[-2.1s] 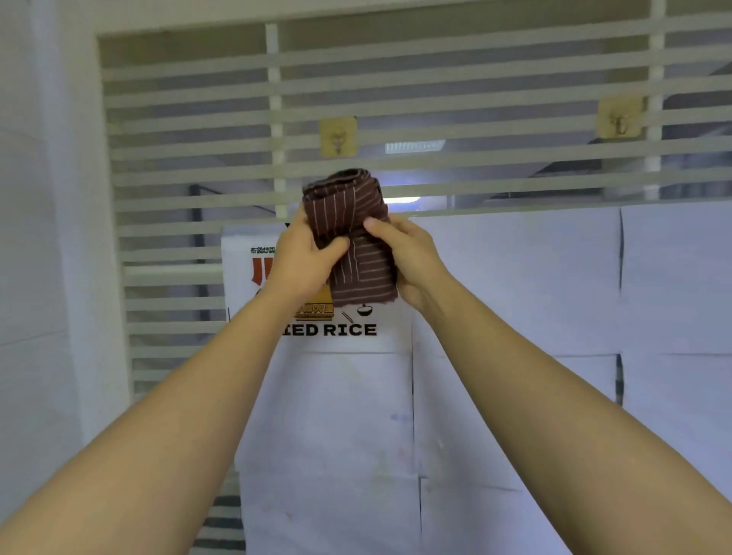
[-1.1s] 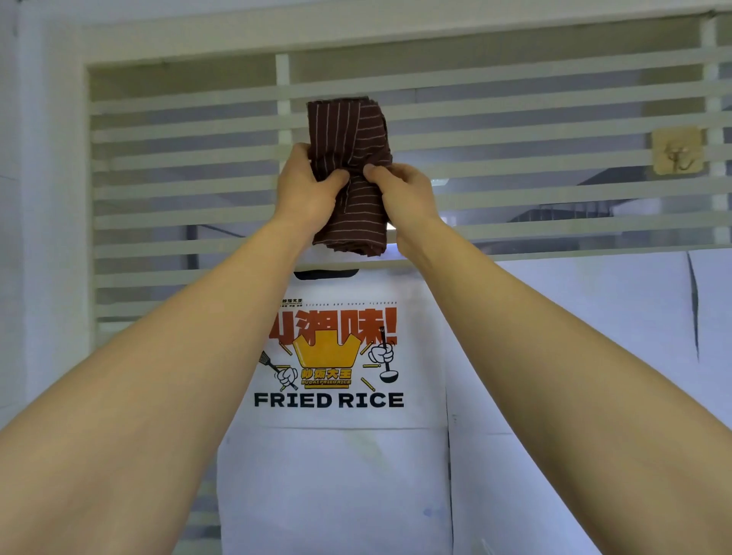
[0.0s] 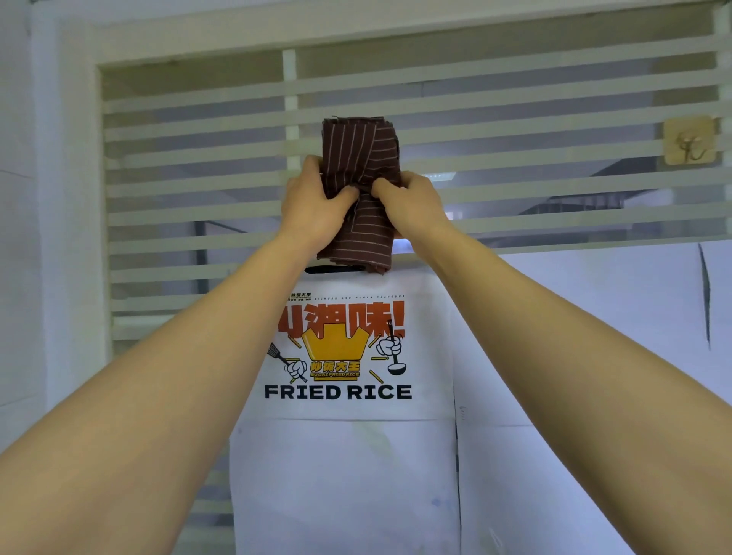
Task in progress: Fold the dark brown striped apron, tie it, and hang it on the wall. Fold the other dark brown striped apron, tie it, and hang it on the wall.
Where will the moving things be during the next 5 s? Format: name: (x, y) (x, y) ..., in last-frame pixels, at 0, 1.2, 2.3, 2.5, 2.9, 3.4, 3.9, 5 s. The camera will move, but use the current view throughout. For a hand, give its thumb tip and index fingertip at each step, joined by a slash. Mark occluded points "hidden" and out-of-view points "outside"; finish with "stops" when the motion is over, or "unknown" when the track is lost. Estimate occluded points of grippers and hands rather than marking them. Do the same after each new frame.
left hand: (357, 186)/(338, 171) outside unknown
right hand: (374, 183)/(373, 191) outside outside unknown

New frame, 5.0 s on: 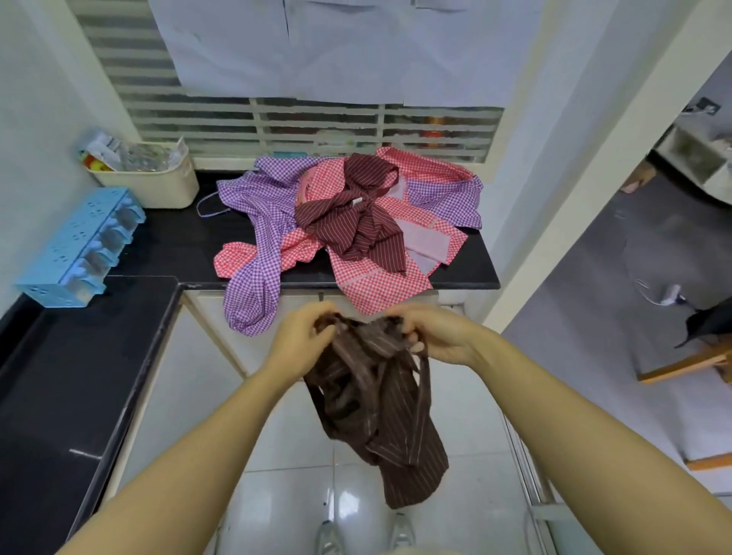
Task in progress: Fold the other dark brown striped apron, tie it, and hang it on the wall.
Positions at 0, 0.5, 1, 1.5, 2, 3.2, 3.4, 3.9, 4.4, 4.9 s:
loose dark brown striped apron: (377, 395) (370, 356) (374, 346) (364, 350) (403, 370) (333, 370) (319, 385) (363, 368) (359, 365) (362, 376)
left hand: (331, 326)/(344, 319) (269, 319)/(283, 313) (359, 263)/(358, 283) (297, 275)/(309, 279) (336, 325)/(325, 349) (318, 265)/(337, 264) (261, 302)/(276, 292) (253, 291)/(273, 286) (287, 255)/(300, 246) (283, 250)/(305, 247)
right hand: (404, 335)/(383, 327) (455, 311)/(457, 316) (387, 320)/(393, 326) (414, 286)/(412, 298) (450, 292)/(452, 303) (390, 317)/(379, 317) (416, 307)/(411, 304) (457, 277)/(441, 276) (465, 309)/(466, 298) (449, 279)/(425, 296)

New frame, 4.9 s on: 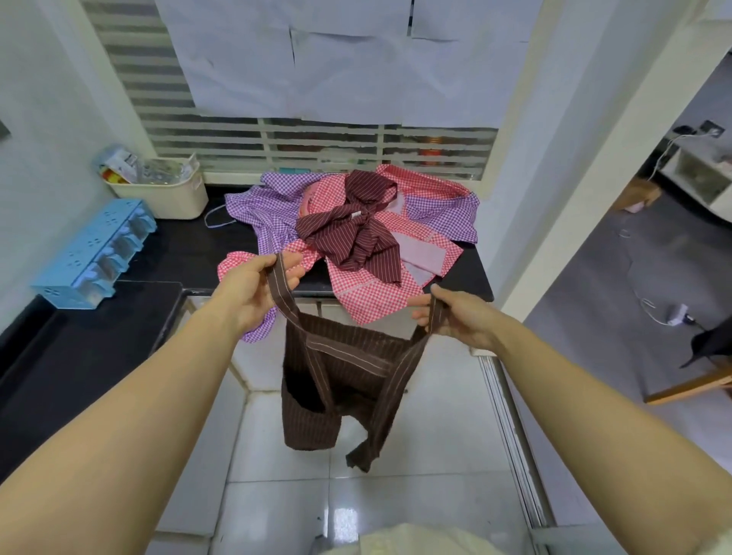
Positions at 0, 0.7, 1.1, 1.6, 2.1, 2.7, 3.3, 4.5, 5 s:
loose dark brown striped apron: (345, 375) (375, 347) (375, 336) (385, 350) (385, 359) (377, 345) (341, 296) (388, 326) (402, 326)
left hand: (274, 254)/(295, 252) (284, 238)/(291, 232) (325, 248)/(334, 228) (372, 256)/(386, 241) (371, 243)/(373, 227) (362, 230)/(362, 213) (307, 180)/(314, 167) (316, 280)/(311, 298) (379, 357)/(362, 356)
right hand: (432, 286)/(409, 302) (448, 244)/(439, 244) (434, 258)/(425, 253) (378, 267)/(356, 256) (383, 235)/(371, 253) (396, 292)/(392, 270) (345, 267)/(350, 270) (407, 257)/(396, 266) (420, 257)/(409, 262)

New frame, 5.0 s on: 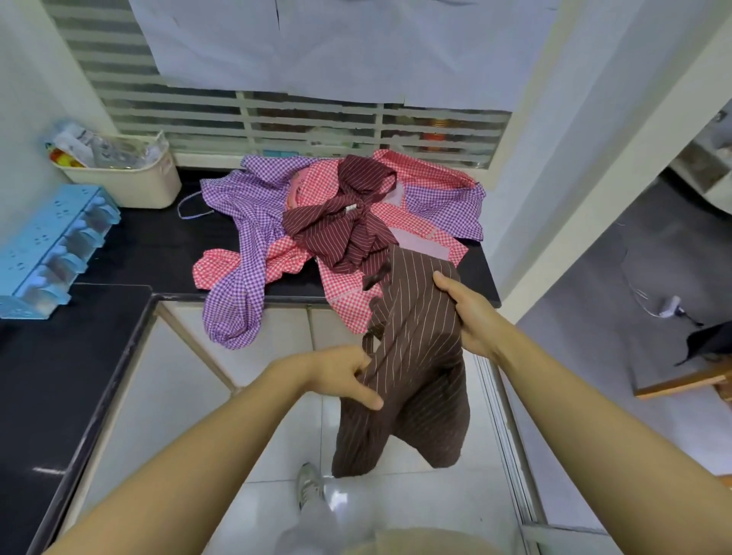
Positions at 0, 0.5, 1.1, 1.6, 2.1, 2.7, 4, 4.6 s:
loose dark brown striped apron: (409, 360) (403, 343) (416, 352) (410, 353) (417, 330) (408, 337) (381, 359) (376, 364)
left hand: (384, 400)/(364, 399) (359, 348)/(345, 338) (367, 382)/(368, 390) (364, 353)/(372, 362) (403, 387)/(403, 365) (384, 324)/(391, 324) (344, 290)/(351, 287) (354, 297)/(363, 291)
right hand: (431, 276)/(417, 280) (436, 291)/(425, 295) (458, 299)/(445, 293) (462, 289)/(447, 282) (456, 272)/(437, 265) (454, 271)/(431, 265) (433, 297)/(425, 308) (432, 334)/(439, 335)

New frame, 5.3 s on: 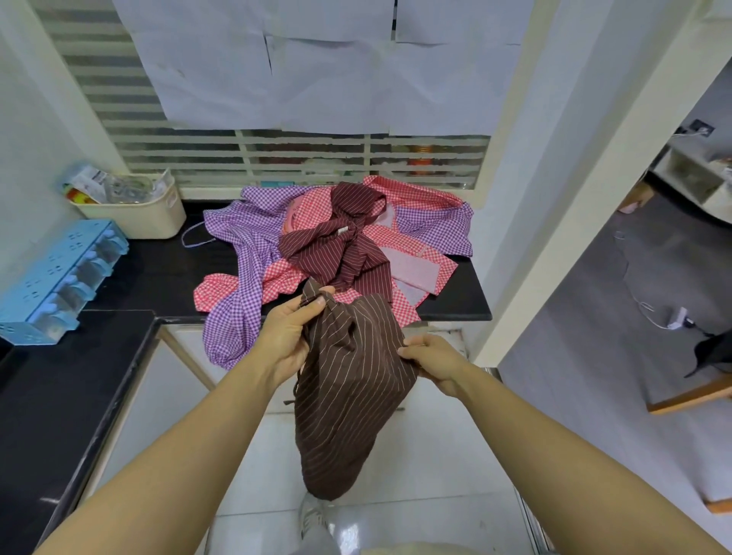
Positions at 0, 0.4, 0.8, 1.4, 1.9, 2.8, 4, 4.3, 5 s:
loose dark brown striped apron: (347, 383) (347, 378) (347, 385) (362, 386) (344, 401) (346, 395) (336, 225) (331, 240) (325, 248)
left hand: (326, 302)/(335, 291) (339, 297)/(348, 286) (307, 311)/(315, 300) (290, 329)/(305, 334) (315, 328)/(330, 319) (297, 338)/(307, 320) (284, 163)/(284, 163) (270, 209)/(271, 214) (278, 226)/(288, 219)
right hand: (399, 349)/(396, 354) (385, 355)/(391, 363) (422, 338)/(418, 343) (443, 315)/(426, 319) (426, 333)/(415, 341) (430, 327)/(426, 332) (369, 138)/(368, 139) (332, 189)/(336, 186) (308, 213)/(308, 215)

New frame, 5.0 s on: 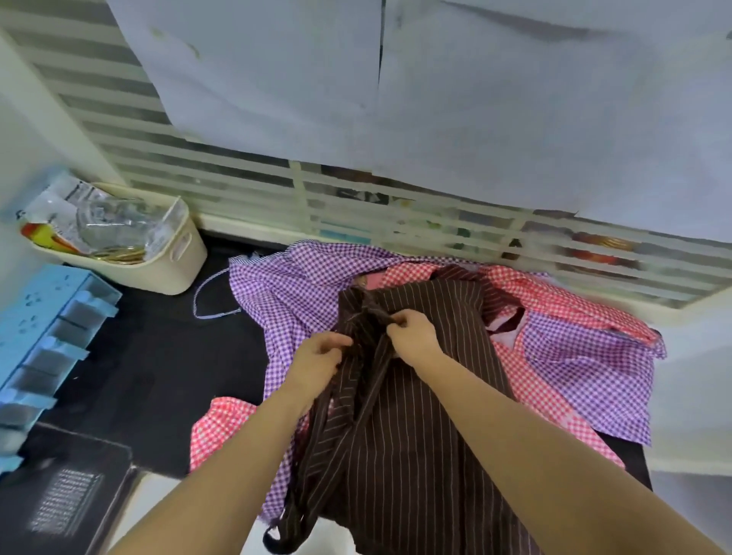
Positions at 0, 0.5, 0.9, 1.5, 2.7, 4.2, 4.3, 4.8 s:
loose dark brown striped apron: (406, 418) (410, 436) (416, 458) (419, 493) (430, 532) (450, 545) (449, 541) outside
left hand: (334, 355)/(352, 343) (364, 375)/(354, 371) (361, 373)/(362, 376) (303, 428)/(305, 439) (340, 489)/(361, 436) (388, 448)/(385, 453) (371, 461)/(380, 457) (373, 547)/(374, 553)
right hand: (387, 325)/(385, 323) (390, 317)/(394, 332) (409, 335)/(416, 368) (426, 369)/(437, 413) (384, 435)/(387, 453) (387, 476)/(376, 455) (392, 479)/(381, 465) outside/(458, 540)

